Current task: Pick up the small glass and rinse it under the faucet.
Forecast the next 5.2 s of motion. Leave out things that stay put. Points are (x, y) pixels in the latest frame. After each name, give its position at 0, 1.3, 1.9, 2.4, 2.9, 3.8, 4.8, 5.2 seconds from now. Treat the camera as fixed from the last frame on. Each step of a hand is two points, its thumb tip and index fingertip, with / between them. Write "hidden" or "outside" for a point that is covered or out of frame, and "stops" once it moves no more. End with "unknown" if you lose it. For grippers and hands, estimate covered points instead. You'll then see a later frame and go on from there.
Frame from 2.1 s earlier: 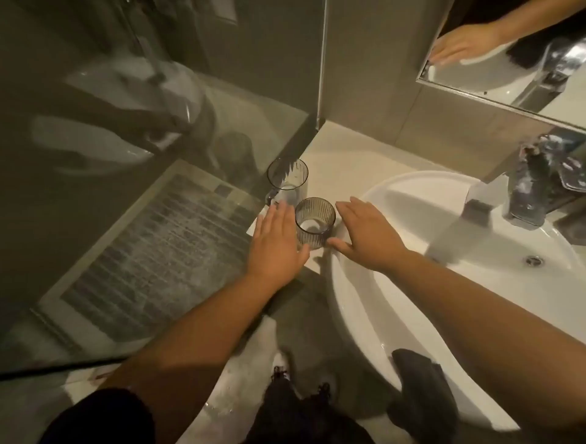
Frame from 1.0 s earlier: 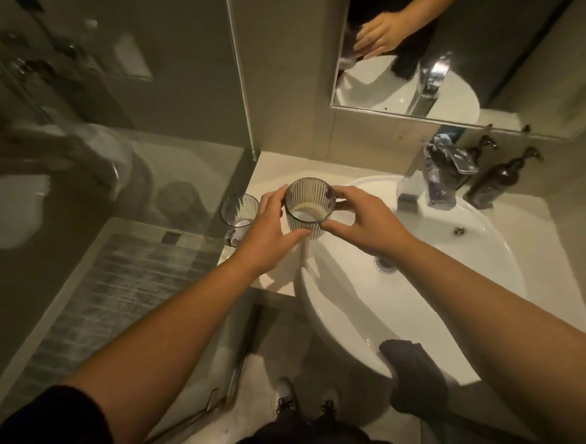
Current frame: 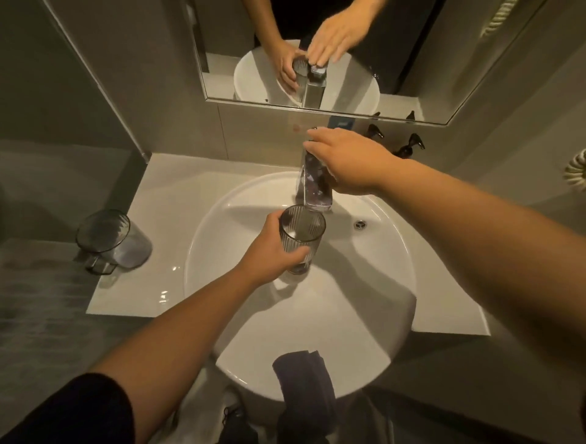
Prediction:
small ribbed glass: (301, 236) (308, 234) (304, 238) (307, 249) (308, 250) (308, 242) (294, 250) (280, 260)
chrome faucet lever: (318, 146) (328, 134) (328, 134) (328, 134) (328, 134) (328, 134) (331, 151) (331, 151)
left hand: (308, 248)/(290, 214) (313, 252)/(297, 212) (297, 235)/(294, 222) (293, 237)/(305, 238) (297, 224)/(309, 247) (307, 228)/(319, 237) (287, 233)/(299, 247) (271, 235)/(286, 256)
right hand: (326, 178)/(306, 139) (353, 216)/(347, 186) (310, 254)/(312, 225) (304, 261)/(314, 232) (306, 243)/(307, 239) (311, 231)/(306, 222) (354, 193)/(345, 152) (299, 236)/(295, 259)

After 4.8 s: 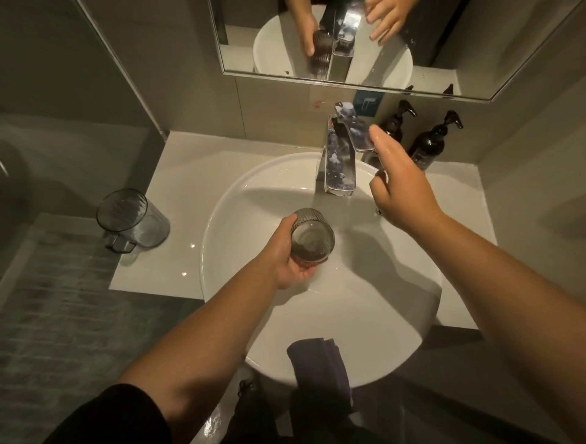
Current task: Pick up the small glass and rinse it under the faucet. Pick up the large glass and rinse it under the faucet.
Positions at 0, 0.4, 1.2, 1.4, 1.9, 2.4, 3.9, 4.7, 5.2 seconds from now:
small ribbed glass: (311, 237) (299, 246) (185, 174) (196, 176) (199, 186) (196, 190) stops
large glass mug with handle: (133, 220) (133, 220) (133, 220) (133, 220) (133, 220) (133, 220) (149, 209) (280, 210) (327, 214)
chrome faucet lever: (356, 130) (356, 130) (356, 130) (356, 130) (356, 130) (356, 130) (356, 130) (341, 124) (339, 117)
left hand: (304, 218)/(317, 233) (288, 220)/(303, 242) (195, 196)/(165, 164) (202, 197)/(176, 170) (205, 207)/(185, 184) (199, 223)/(174, 203) (123, 232)/(134, 247) (260, 219)/(264, 236) (306, 220)/(312, 237)
right hand: (379, 178)/(371, 132) (317, 222)/(312, 246) (199, 196)/(193, 154) (205, 198)/(206, 154) (208, 202)/(210, 173) (211, 198)/(220, 171) (212, 198)/(201, 161) (355, 156)/(335, 130) (357, 135)/(337, 128)

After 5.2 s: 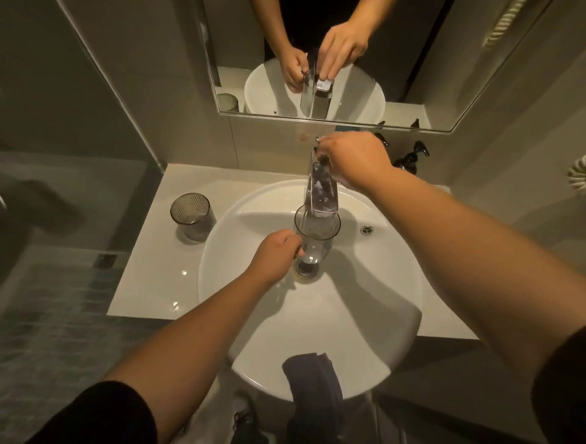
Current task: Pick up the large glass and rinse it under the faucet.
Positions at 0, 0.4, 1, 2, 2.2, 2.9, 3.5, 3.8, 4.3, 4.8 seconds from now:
large glass mug with handle: (316, 233) (319, 239) (319, 239) (316, 247) (319, 248) (312, 247) (316, 242) (312, 244) (306, 246) (288, 260)
chrome faucet lever: (322, 149) (322, 147) (337, 143) (334, 145) (334, 145) (334, 145) (334, 145) (334, 145) (330, 155) (335, 162)
left hand: (297, 240)/(303, 254) (296, 245)/(302, 258) (296, 245)/(300, 257) (296, 228)/(294, 241) (294, 230)/(296, 238) (307, 231)/(310, 242) (310, 226)/(325, 233) (306, 229)/(315, 237) (301, 229)/(310, 236) (296, 251)/(267, 227)
right hand: (338, 164)/(321, 159) (336, 149)/(322, 152) (347, 155)/(348, 127) (315, 245)/(306, 247) (321, 242)/(310, 243) (325, 230)/(318, 232) (308, 245)/(311, 224) (351, 193)/(343, 200) (343, 198)/(332, 158) (293, 248)/(291, 262)

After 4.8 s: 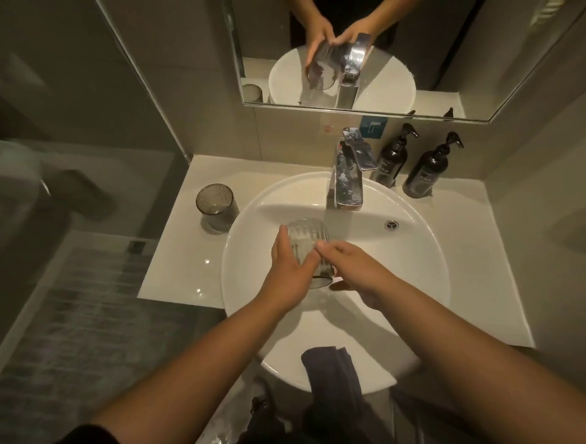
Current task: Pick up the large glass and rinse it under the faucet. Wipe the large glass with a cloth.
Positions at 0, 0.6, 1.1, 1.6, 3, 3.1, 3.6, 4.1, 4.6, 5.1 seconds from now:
large glass mug with handle: (309, 253) (262, 231) (180, 245) (183, 251) (183, 256) stops
dark cloth: (333, 384) (333, 384) (333, 384) (333, 384) (333, 384) (333, 384) (333, 384) (321, 371) (289, 351) (161, 243)
left hand: (318, 244)/(289, 219) (222, 225)/(220, 204) (141, 252)/(148, 260) (151, 251)/(157, 262) (268, 342)/(273, 309) (268, 342)/(271, 318) (263, 337)/(257, 334) (262, 339)/(258, 333) (220, 326)/(227, 315) (152, 263)/(147, 249)
right hand: (316, 241)/(312, 255) (265, 259)/(264, 211) (184, 279)/(183, 211) (186, 275)/(190, 223) (304, 340)/(314, 308) (312, 368)/(322, 330) (327, 424)/(321, 367) (335, 399)/(326, 367) (295, 365)/(280, 337) (167, 258)/(160, 240)

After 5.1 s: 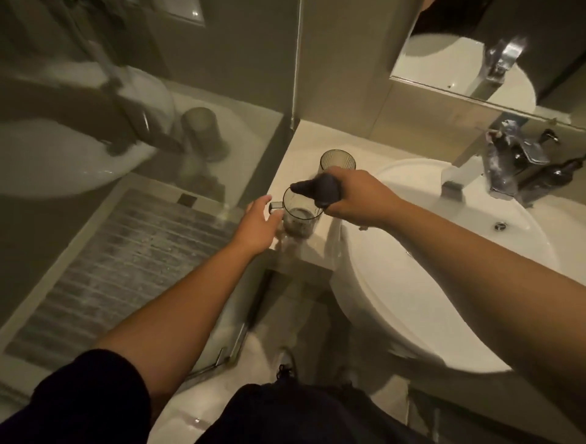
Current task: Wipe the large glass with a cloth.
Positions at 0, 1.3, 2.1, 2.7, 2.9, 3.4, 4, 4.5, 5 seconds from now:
large glass mug with handle: (301, 210) (355, 196) (409, 184) (448, 169) (465, 170) (433, 178) (455, 170) (448, 176) (481, 174)
dark cloth: (320, 189) (396, 211) (468, 204) (483, 200) (500, 205) (441, 199) (488, 200) (441, 185) (543, 203)
left hand: (279, 209)/(269, 196) (338, 171)/(354, 183) (391, 150)/(395, 128) (428, 98)/(452, 110) (444, 108)/(462, 102) (399, 91)/(431, 126) (430, 102)/(454, 103) (422, 86)/(476, 132) (456, 105)/(483, 95)
right hand: (324, 204)/(318, 186) (392, 254)/(365, 209) (455, 224)/(417, 178) (445, 221)/(426, 173) (464, 208)/(443, 158) (454, 222)/(438, 206) (448, 209)/(438, 177) (448, 225)/(414, 196) (520, 223)/(459, 154)

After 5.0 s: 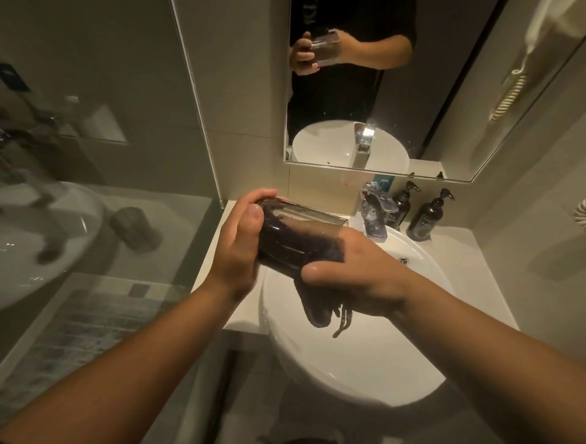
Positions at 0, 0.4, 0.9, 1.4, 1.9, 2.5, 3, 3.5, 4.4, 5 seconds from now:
large glass mug with handle: (300, 240) (302, 240) (301, 237) (302, 231) (298, 229) (304, 232) (289, 220) (301, 195) (292, 197) (290, 190)
dark cloth: (309, 260) (290, 249) (305, 259) (290, 241) (307, 250) (306, 244) (341, 212) (328, 177) (297, 174) (296, 171)
left hand: (257, 203)/(279, 192) (255, 178)/(292, 197) (271, 197)/(288, 194) (256, 172)/(306, 193) (260, 195)/(283, 186) (283, 194)/(304, 204) (264, 195)/(281, 198) (292, 188)/(294, 177) (282, 165)/(317, 166) (282, 158)/(318, 161)
right hand: (294, 277)/(269, 233) (308, 282)/(284, 262) (291, 271)/(273, 250) (315, 269)/(286, 255) (296, 264)/(270, 231) (313, 275)/(306, 264) (356, 218)/(326, 189) (310, 222)/(308, 189) (299, 200)/(300, 153) (300, 200)/(299, 157)

